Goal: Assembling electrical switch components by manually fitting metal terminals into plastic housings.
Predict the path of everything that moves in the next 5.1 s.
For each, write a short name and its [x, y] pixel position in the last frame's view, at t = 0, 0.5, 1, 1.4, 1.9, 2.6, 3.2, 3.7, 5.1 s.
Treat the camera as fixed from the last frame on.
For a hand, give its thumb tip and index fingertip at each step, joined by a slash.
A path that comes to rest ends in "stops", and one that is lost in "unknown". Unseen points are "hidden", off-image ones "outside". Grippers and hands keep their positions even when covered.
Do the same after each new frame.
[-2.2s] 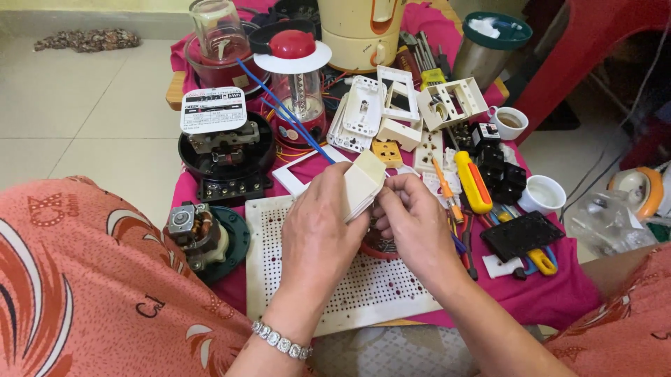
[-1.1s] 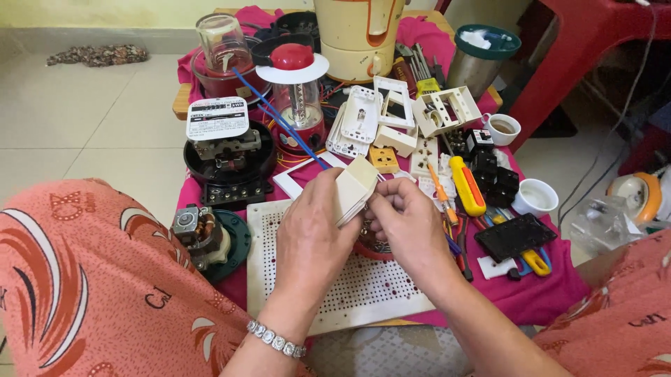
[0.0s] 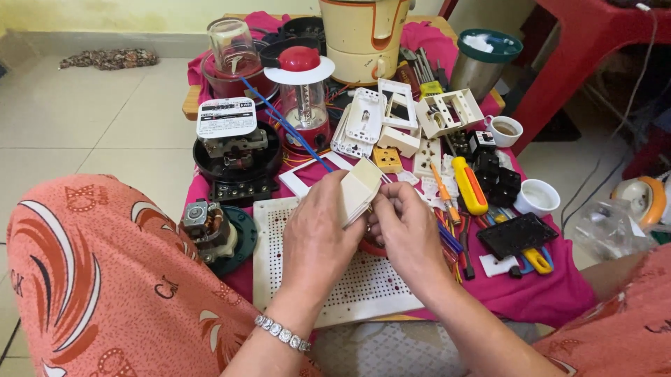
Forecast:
white switch and socket box with blue wires: [358, 192] [360, 191] [360, 190] [360, 190] [359, 189] [354, 187] [356, 191] [352, 191] [316, 165]
left hand: [359, 219]/[348, 171] [360, 219]/[350, 171] [361, 218]/[351, 170] [363, 217]/[351, 170] [361, 216]/[349, 169] [356, 219]/[344, 170] [359, 222]/[344, 172] [358, 220]/[341, 173] [314, 164]/[291, 153]
right hand: [378, 198]/[371, 198] [382, 198]/[377, 197] [382, 195]/[377, 196] [382, 195]/[377, 197] [380, 196]/[376, 196] [373, 196]/[371, 194] [377, 199]/[372, 198] [377, 198]/[371, 195] [365, 191]/[359, 179]

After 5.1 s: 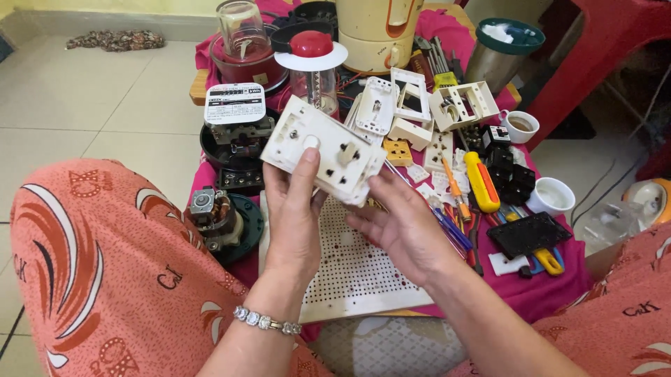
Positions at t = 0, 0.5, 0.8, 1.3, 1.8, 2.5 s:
white switch and socket box with blue wires: [323, 150] [367, 165] [354, 182] [340, 183] [337, 187] [341, 190]
left hand: [321, 147]/[299, 136] [375, 185]/[317, 141] [376, 207]/[341, 145] [366, 185]/[318, 140] [367, 177]/[322, 160] [358, 185]/[320, 122]
right hand: [373, 178]/[367, 167] [420, 151]/[412, 137] [376, 185]/[368, 165] [362, 198]/[355, 172] [355, 196]/[365, 163] [363, 193]/[363, 168]

